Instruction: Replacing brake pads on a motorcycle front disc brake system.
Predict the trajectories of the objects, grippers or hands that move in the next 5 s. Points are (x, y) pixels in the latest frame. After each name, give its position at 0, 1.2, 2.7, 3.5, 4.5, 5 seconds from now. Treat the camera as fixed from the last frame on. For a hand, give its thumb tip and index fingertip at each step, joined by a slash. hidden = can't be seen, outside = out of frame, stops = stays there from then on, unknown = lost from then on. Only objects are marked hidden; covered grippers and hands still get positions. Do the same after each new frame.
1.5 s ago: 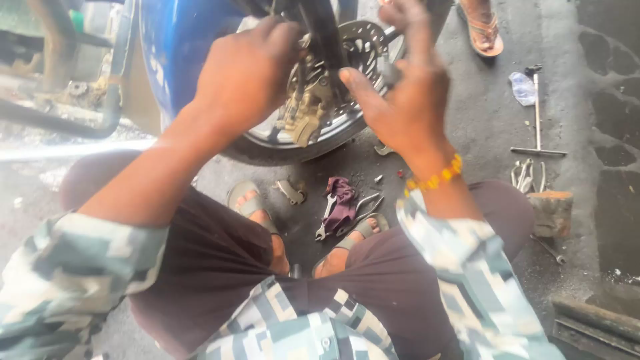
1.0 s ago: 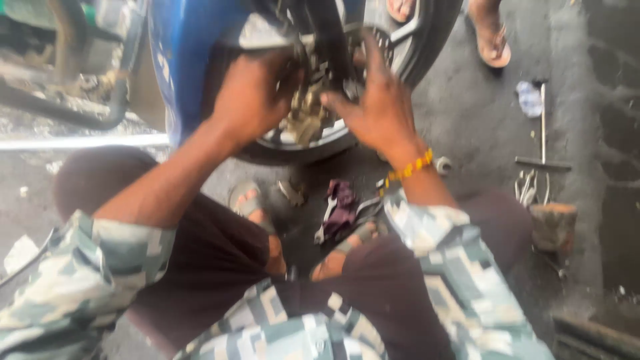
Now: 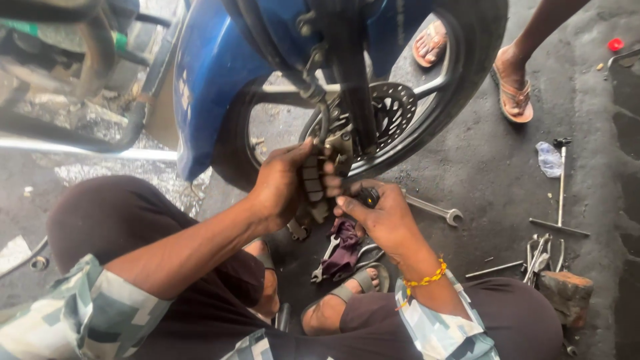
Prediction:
gold brake caliper: (322, 175) (329, 150) (325, 210) (322, 208) stops
worn brake pad: (312, 180) (354, 210) hidden hidden hidden hidden
black brake pad: (366, 197) hidden (385, 215) (407, 213) (400, 212) (419, 192)
black brake pad: hidden hidden (413, 230) (435, 222) (431, 230) (447, 241)
left hand: (306, 138)/(327, 154) (339, 173)/(305, 125) (314, 199)/(354, 182) (309, 198)/(350, 184) (306, 200)/(346, 182) (304, 199)/(345, 180)
right hand: (339, 199)/(341, 200) (368, 223)/(372, 216) (394, 231)/(390, 216) (414, 208)/(413, 202) (422, 206)/(419, 191) (423, 208)/(426, 205)

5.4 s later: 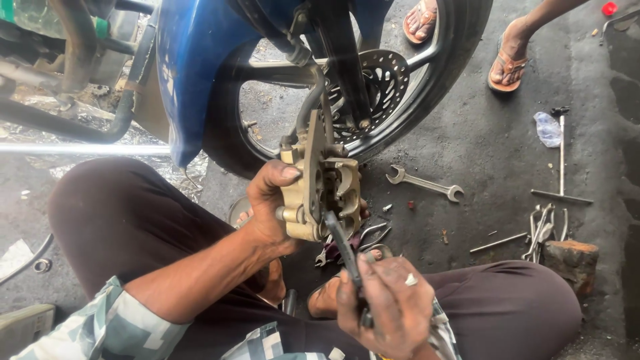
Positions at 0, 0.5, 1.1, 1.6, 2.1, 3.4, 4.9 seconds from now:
gold brake caliper: (315, 190) (323, 192) (325, 194) (324, 191) (327, 192) (326, 195) (323, 173)
black brake pad: (343, 248) (344, 229) (342, 207) (340, 203) (340, 203) (337, 200) hidden
black brake pad: (366, 315) (354, 300) (359, 289) (364, 284) (369, 284) (377, 258) (384, 228)
left hand: (291, 173)/(344, 152) (302, 173)/(352, 164) (310, 177)/(354, 165) (307, 175)/(356, 164) (308, 177)/(358, 169) (309, 180)/(356, 171) (336, 213)/(324, 148)
right hand: (346, 274)/(359, 268) (338, 254)/(355, 250) (343, 248)/(352, 232) (337, 245)/(353, 236) (334, 247)/(350, 239) (338, 238)/(352, 232) (321, 237)/(371, 186)

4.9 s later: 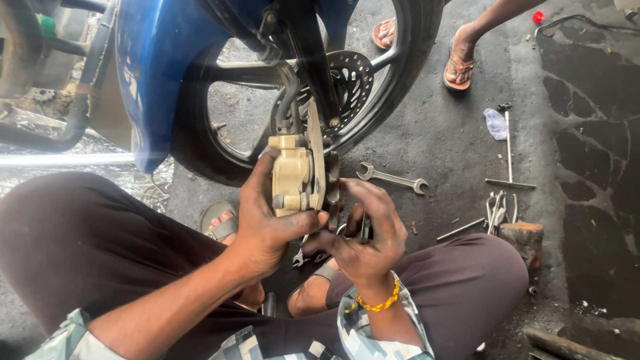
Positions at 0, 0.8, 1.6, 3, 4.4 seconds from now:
black brake pad: (364, 226) (379, 212) (367, 201) stops
right hand: (303, 240)/(349, 186) (389, 190)/(377, 172) (356, 213)/(371, 190) (358, 207)/(379, 177) (374, 203)/(382, 186)

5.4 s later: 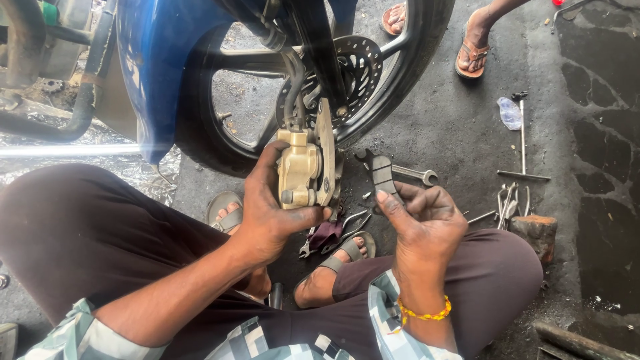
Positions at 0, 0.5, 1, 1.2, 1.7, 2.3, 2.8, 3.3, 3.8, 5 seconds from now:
black brake pad: (381, 178) (379, 179) (347, 217) (340, 214) (340, 211) (338, 215) (338, 213) (333, 196) stops
left hand: (323, 212)/(307, 145) (322, 213)/(305, 145) (325, 214)/(302, 144) (320, 215)/(305, 149) (316, 216)/(304, 147) (317, 219)/(304, 146) (320, 219)/(306, 148) (327, 221)/(309, 151) (322, 220)/(306, 148) (316, 224)/(313, 147)
right hand: (383, 196)/(405, 198) (372, 205)/(402, 174) (338, 240)/(362, 244) (333, 244)/(347, 244) (329, 238)/(352, 244) (330, 241)/(355, 244) (329, 241)/(355, 243) (327, 243)/(340, 229) (335, 236)/(346, 222) (312, 238)/(341, 151)

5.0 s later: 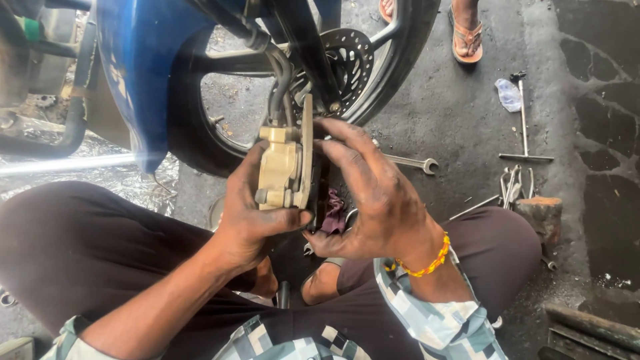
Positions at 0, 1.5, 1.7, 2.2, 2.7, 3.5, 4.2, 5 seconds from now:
gold brake caliper: (286, 168) (277, 165) (263, 163) (258, 165) (255, 169) (260, 172) (262, 168) (252, 164)
black brake pad: hidden (306, 183) (287, 184) hidden hidden hidden hidden hidden
black brake pad: (316, 190) (311, 191) (292, 193) (280, 205) (277, 209) (275, 215) (274, 212) (266, 202)
left hand: (302, 218)/(297, 140) (289, 213)/(266, 134) (267, 208)/(257, 132) (258, 215)/(250, 137) (257, 218)/(249, 139) (252, 236)/(247, 140) (258, 234)/(242, 144) (243, 213)/(220, 148)
right hand: (299, 232)/(323, 142) (293, 224)/(314, 136) (267, 233)/(303, 137) (253, 232)/(290, 160) (251, 239)/(287, 165) (243, 237)/(291, 161) (245, 237)/(302, 162) (253, 232)/(300, 163)

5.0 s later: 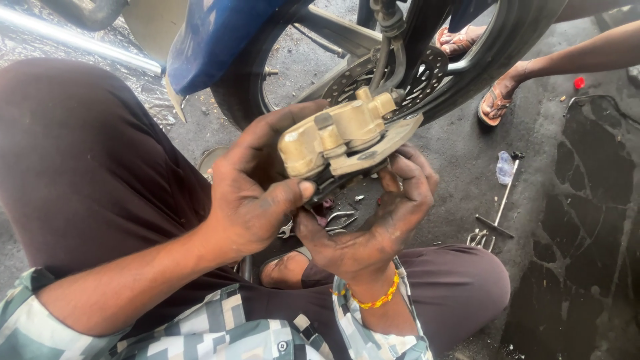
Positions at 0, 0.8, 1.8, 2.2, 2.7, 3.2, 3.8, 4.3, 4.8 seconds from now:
gold brake caliper: (342, 140) (320, 129) (324, 130) (325, 134) (333, 133) (347, 134) (351, 137) (343, 138) (342, 136)
black brake pad: hidden (305, 165) (308, 168) (301, 172) (310, 163) (320, 165) (336, 170) (329, 171) (327, 168)
black brake pad: (337, 184) (313, 172) (314, 175) (302, 180) (310, 173) (323, 176) (340, 181) (333, 182) (331, 179)
left hand: (313, 185)/(310, 108) (273, 155)/(290, 93) (278, 156)/(294, 93) (283, 162)/(297, 94) (289, 162)/(302, 94) (289, 183)/(304, 99) (307, 185)/(310, 114) (305, 181)/(308, 109) (302, 173)/(302, 113)
right hand: (304, 206)/(395, 163) (364, 170)/(381, 149) (354, 182)/(368, 173) (317, 182)/(321, 169) (335, 175)/(326, 164) (351, 178)/(354, 159) (363, 161)/(371, 161) (345, 165)/(359, 162) (339, 173)/(357, 166)

